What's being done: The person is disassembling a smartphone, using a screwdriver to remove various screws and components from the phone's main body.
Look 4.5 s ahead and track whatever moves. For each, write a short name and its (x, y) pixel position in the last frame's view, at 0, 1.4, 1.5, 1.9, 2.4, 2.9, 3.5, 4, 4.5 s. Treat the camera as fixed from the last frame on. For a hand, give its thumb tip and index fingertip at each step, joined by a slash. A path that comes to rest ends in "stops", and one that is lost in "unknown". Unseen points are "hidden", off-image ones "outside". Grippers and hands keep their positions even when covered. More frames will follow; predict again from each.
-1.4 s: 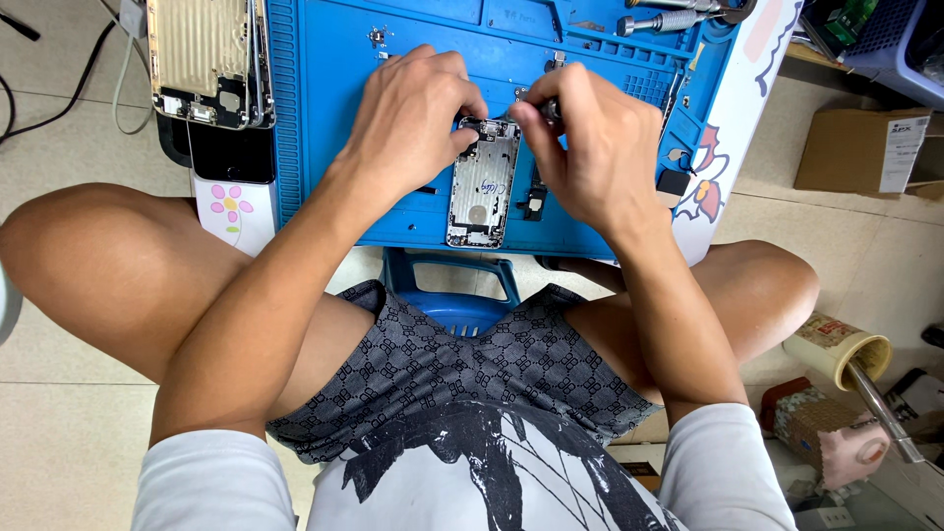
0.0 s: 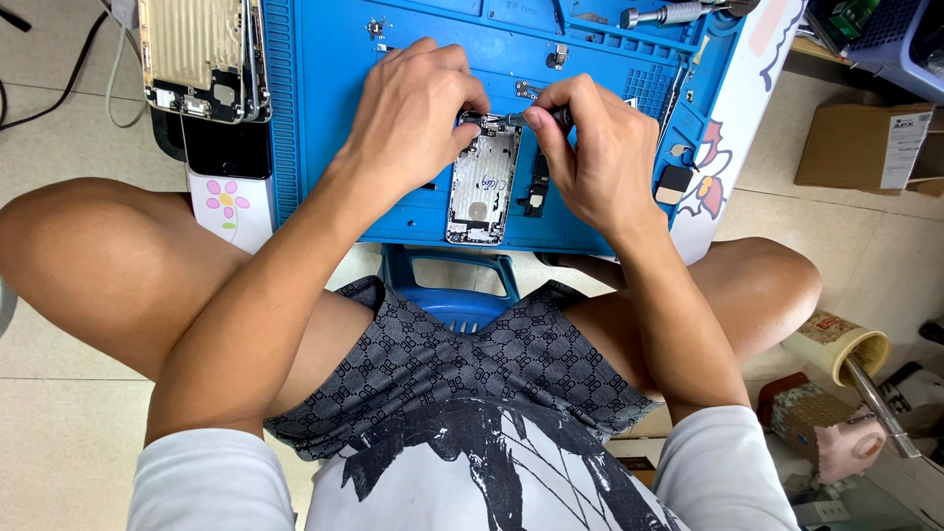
blue metal precision screwdriver: (552, 117) (530, 120) (528, 117) (519, 125) (514, 122) (533, 112) (623, 87) stops
left hand: (477, 132)/(482, 107) (477, 130)/(482, 111) (478, 129)/(482, 110) (477, 127)/(482, 110) (479, 127)/(478, 112) (476, 129)/(483, 110) (534, 124)/(530, 95) (536, 94)/(540, 84) (537, 100)/(541, 87)
right hand: (535, 107)/(547, 112) (521, 119)/(524, 106) (518, 112)/(522, 105) (509, 103)/(503, 96) (515, 116)/(503, 102) (517, 105)/(519, 93) (621, 65)/(641, 70) (632, 56)/(652, 66) (628, 61)/(641, 68)

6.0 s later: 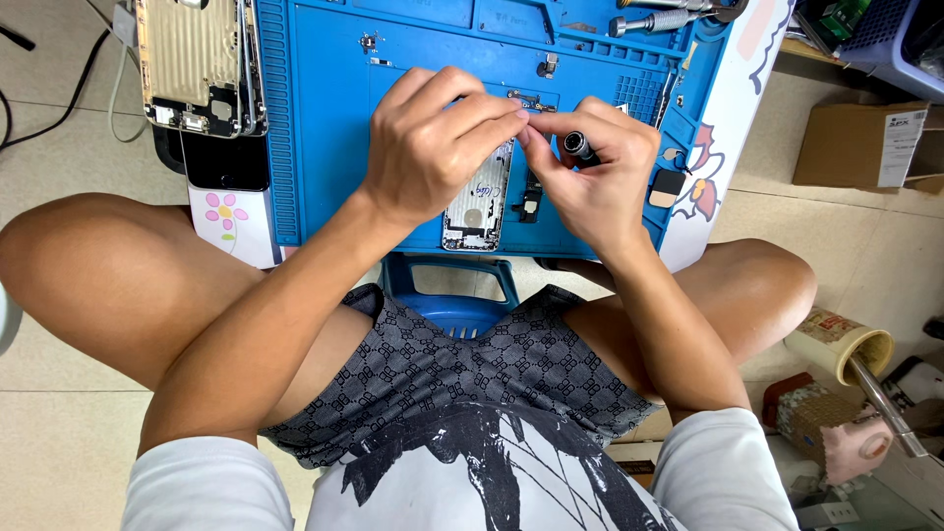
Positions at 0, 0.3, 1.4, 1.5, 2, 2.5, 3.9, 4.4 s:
blue metal precision screwdriver: (578, 148) (576, 147) (597, 146) (597, 147) (629, 136) (577, 147) (609, 145) (608, 169)
small silver metal bracket: hidden hidden hidden hidden hidden hidden (544, 151) (552, 176)
left hand: (517, 102)/(521, 113) (515, 103)/(516, 116) (486, 136)/(478, 129) (484, 133)/(476, 131) (476, 122)/(466, 131) (450, 114)/(456, 135) (542, 160)/(531, 152) (546, 160)/(537, 170)
right hand: (525, 123)/(525, 124) (528, 125)/(525, 134) (593, 157)/(619, 164) (595, 156)/(618, 166) (625, 147)/(647, 159) (565, 150)/(570, 146) (549, 150)/(555, 160) (557, 179)/(552, 177)

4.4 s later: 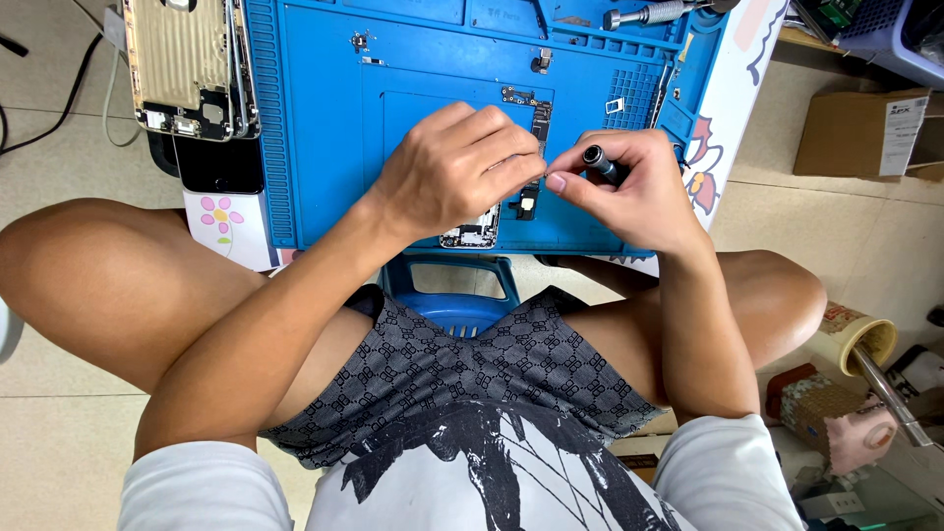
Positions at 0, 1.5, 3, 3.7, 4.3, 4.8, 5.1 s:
blue metal precision screwdriver: (602, 165) (603, 166) (611, 154) (601, 153) (596, 154) (610, 148) (674, 117)
small silver metal bracket: (546, 174) (574, 153) stops
left hand: (539, 158)/(530, 168) (503, 121)/(508, 113) (501, 124)/(507, 117) (502, 125)/(506, 116) (500, 127)/(506, 118) (501, 125)/(504, 112) (467, 99)/(475, 86)
right hand: (551, 177)/(546, 175) (587, 161)/(588, 154) (591, 158)/(597, 156) (600, 161)/(592, 155) (595, 161)/(606, 168) (605, 151)/(594, 144) (656, 96)/(634, 89)

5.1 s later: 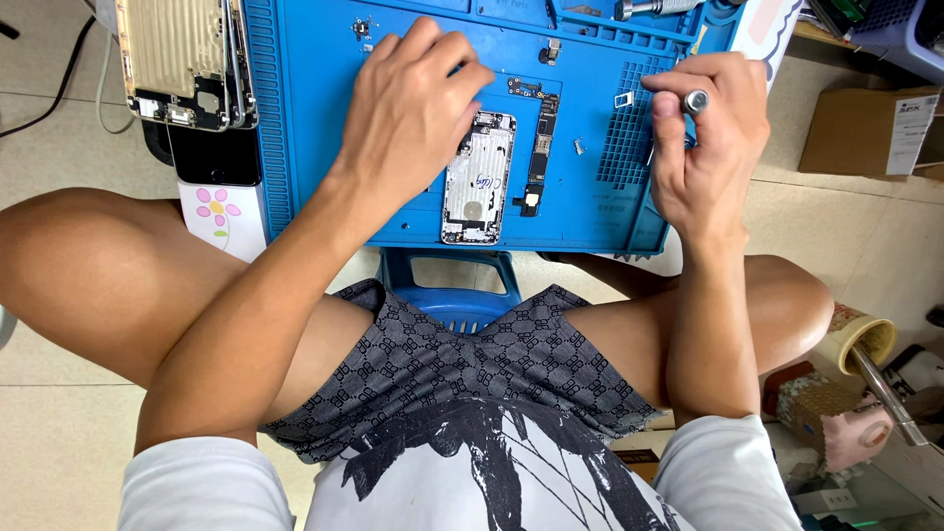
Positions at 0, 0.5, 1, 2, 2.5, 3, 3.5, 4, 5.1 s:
blue metal precision screwdriver: (687, 115) (580, 112) (546, 117) (544, 113) (519, 108) (521, 105) hidden hidden (521, 106)
left hand: (472, 92)/(480, 78) (477, 118)/(463, 109) (474, 111)/(457, 115) (475, 114)/(459, 116) (466, 102)/(452, 119) (473, 109)/(454, 115) (472, 102)/(459, 119) (475, 106)/(453, 116) (468, 101)/(454, 121)
right hand: (670, 93)/(646, 85) (592, 98)/(565, 102) (539, 107)/(526, 109) (537, 104)/(540, 93) (506, 102)/(508, 80) (499, 96)/(515, 80) (515, 105)/(500, 89) (490, 94)/(514, 84) (507, 94)/(512, 82)

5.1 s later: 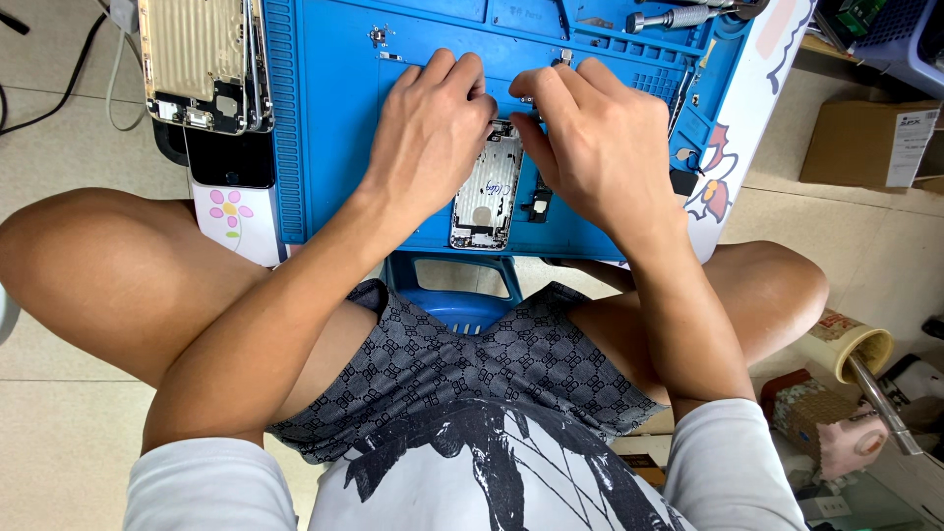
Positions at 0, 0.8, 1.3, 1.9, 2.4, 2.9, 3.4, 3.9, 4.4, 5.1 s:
blue metal precision screwdriver: (537, 115) (536, 118) (610, 113) (678, 149) (659, 160) (666, 163) (630, 190) (629, 180) (636, 195) (574, 222)
left hand: (482, 108)/(468, 127) (482, 109)/(471, 125) (467, 107)/(469, 124) (479, 111)/(474, 114) (485, 115)/(477, 112) (486, 119)/(478, 110) (572, 178)/(582, 168) (573, 166)/(573, 162) (569, 166)/(572, 157) (541, 186)/(557, 189)
right hand: (523, 103)/(529, 92) (525, 107)/(529, 102) (587, 110)/(608, 94) (664, 143)/(668, 134) (646, 154)/(647, 145) (652, 157)/(656, 154) (603, 190)/(622, 184) (612, 177)/(619, 166) (594, 171)/(595, 174) (576, 188)/(561, 187)

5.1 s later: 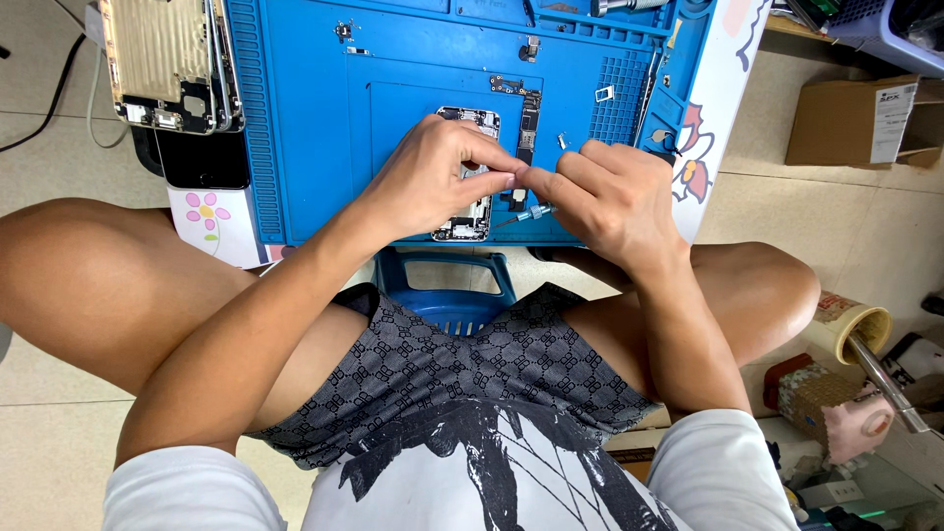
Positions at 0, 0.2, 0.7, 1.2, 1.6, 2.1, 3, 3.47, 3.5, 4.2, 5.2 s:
blue metal precision screwdriver: (549, 209) (545, 193) (553, 173) (554, 173) (562, 171) (548, 174) (548, 169) (574, 204) (572, 210) (578, 220) (641, 165)
left hand: (513, 176)/(529, 178) (518, 163)/(538, 157) (517, 147)/(527, 135) (516, 142)/(526, 129) (514, 145)/(528, 140) (515, 147)/(530, 143) (512, 148)/(530, 140) (498, 129)/(500, 114) (496, 126)/(497, 110) (482, 105)/(485, 85) (480, 105)/(481, 87)
right hand: (548, 175)/(533, 175) (546, 169)/(532, 161) (537, 151)/(534, 142) (530, 134)/(524, 139) (529, 134)/(528, 140) (535, 154)/(533, 147) (528, 137)/(532, 139) (567, 204)/(574, 193) (567, 209)/(576, 199) (569, 221)/(573, 209) (619, 171)/(617, 177)

